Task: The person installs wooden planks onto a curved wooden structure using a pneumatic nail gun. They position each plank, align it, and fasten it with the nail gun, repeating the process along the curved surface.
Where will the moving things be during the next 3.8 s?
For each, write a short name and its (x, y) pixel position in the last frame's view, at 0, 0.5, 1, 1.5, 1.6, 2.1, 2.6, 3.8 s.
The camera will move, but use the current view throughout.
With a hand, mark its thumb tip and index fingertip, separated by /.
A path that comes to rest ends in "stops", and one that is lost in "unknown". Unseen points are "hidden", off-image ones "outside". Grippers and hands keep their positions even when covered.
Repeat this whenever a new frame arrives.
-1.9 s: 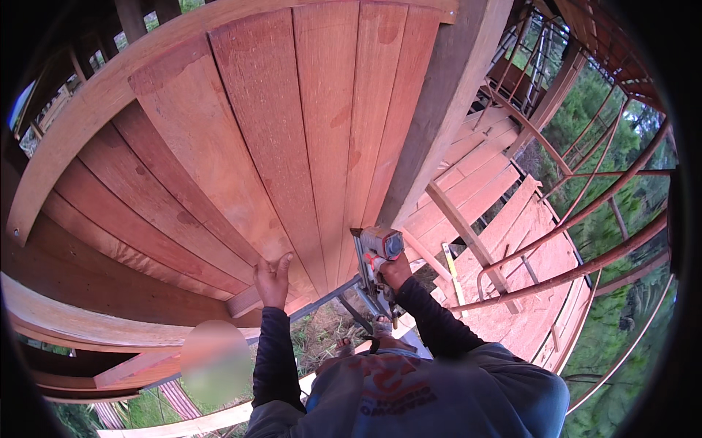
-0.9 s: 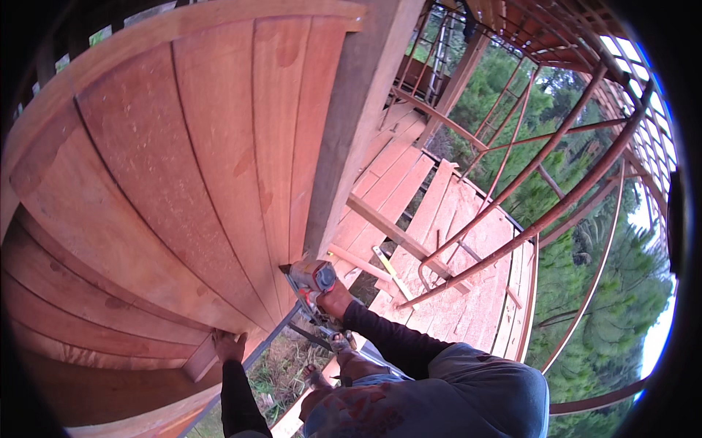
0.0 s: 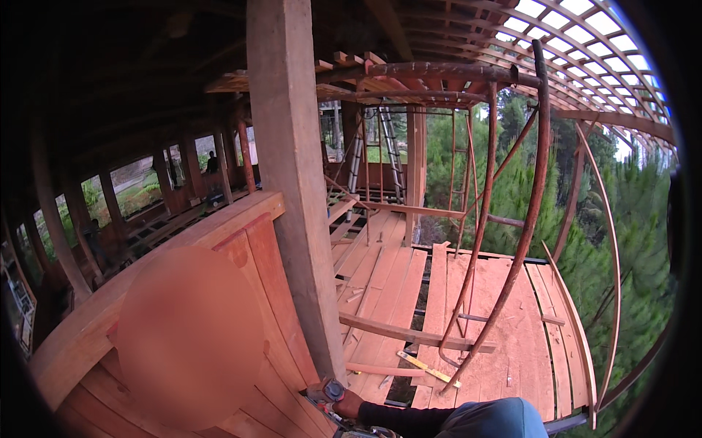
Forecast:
pneumatic nail gun: (327, 394) (345, 402) (372, 411) (381, 403) (385, 406) (365, 432) outside outside
left hand: outside outside outside outside outside outside outside (331, 419)/(334, 413)
right hand: (330, 403)/(329, 400) (343, 413)/(342, 406) (371, 419)/(375, 413) (376, 406)/(376, 403) (379, 407)/(380, 404) (363, 430)/(364, 433) (354, 437)/outside (348, 436)/outside

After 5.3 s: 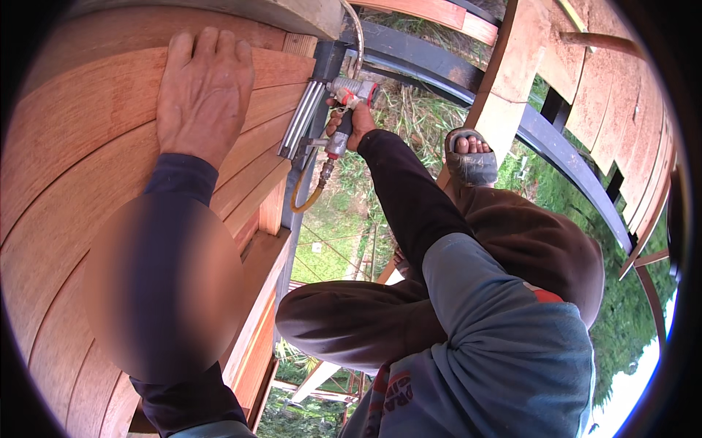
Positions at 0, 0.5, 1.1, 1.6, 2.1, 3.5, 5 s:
pneumatic nail gun: (338, 106) (339, 105) (341, 93) (342, 92) (376, 89) outside outside
left hand: (228, 72)/(238, 46) (228, 71)/(238, 46) (224, 72)/(236, 45) (227, 69)/(238, 45) (228, 63)/(236, 46) (258, 62)/(242, 59) unknown
right hand: (344, 91)/(333, 103) (343, 92)/(335, 104) (350, 77)/(338, 91) (348, 79)/(339, 91) (384, 78)/(367, 86) outside outside

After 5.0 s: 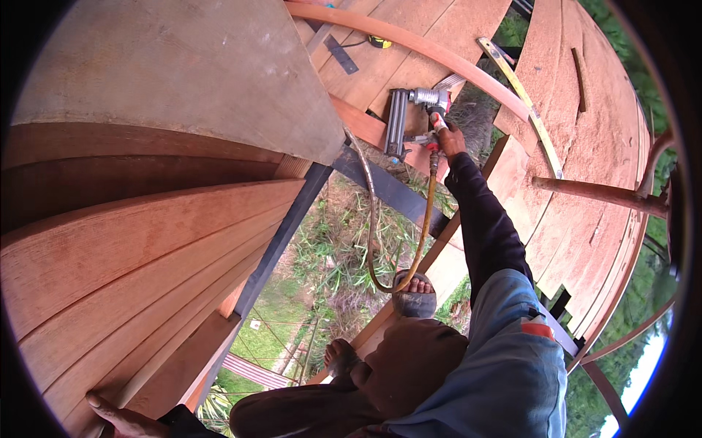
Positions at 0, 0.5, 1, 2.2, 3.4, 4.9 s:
right hand: (437, 120)/(440, 121) (459, 116)/(459, 119) (432, 107)/(429, 100) (393, 133)/(386, 121) (420, 130)/(418, 131) (443, 142)/(436, 138)

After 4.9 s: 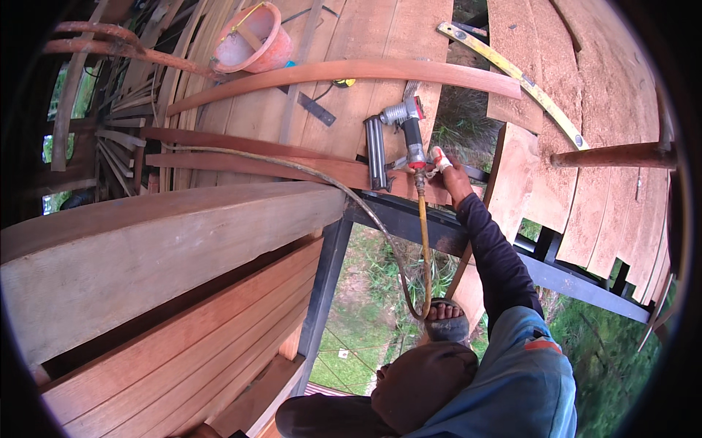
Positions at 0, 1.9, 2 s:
pneumatic nail gun: (397, 131) (537, 140) (535, 138)
right hand: (437, 161)/(431, 157) (541, 162)/(541, 167) (540, 163)/(544, 163)

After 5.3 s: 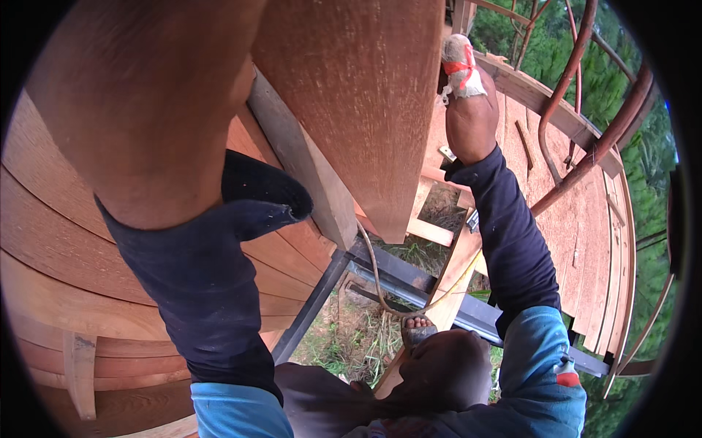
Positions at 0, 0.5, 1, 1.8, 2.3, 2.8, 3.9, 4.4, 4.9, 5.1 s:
reddish wooden plank: (356, 88) hidden hidden (31, 239) (18, 218) (32, 253) (66, 267) (84, 269) (79, 300) (63, 323)
right hand: (454, 57)/(414, 56) (143, 178)/(126, 106) (148, 183)/(159, 83) (169, 150)/(175, 94) (175, 152)/(182, 96) (165, 145)/(160, 96) (162, 150)/(153, 96) (155, 136)/(134, 97) (137, 155)/(160, 78) (141, 155)/(163, 79)

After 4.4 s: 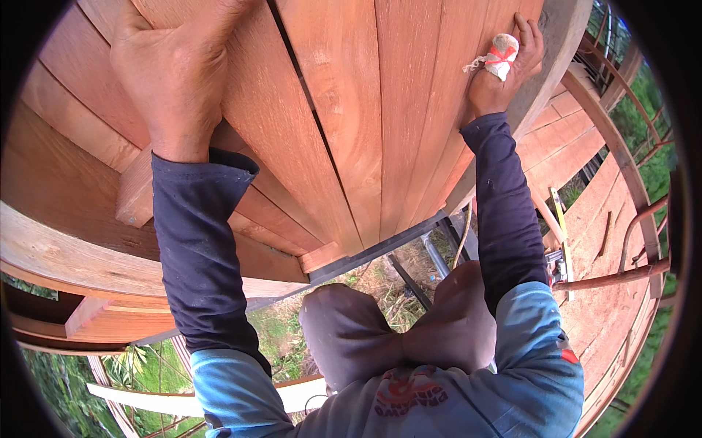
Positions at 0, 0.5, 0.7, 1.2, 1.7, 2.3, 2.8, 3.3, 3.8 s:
reddish wooden plank: (247, 71) (248, 102) (216, 104) (184, 117) (227, 100) (233, 81) (225, 37) hidden hidden
left hand: outside outside outside (160, 9)/outside outside outside outside outside outside
right hand: (496, 40)/(517, 15) (501, 43)/(526, 21) (505, 46)/(528, 23) (499, 42)/(524, 23) (503, 43)/(527, 25) (501, 43)/(522, 24) (497, 45)/(520, 27) (497, 54)/(519, 36) (497, 54)/(517, 38)

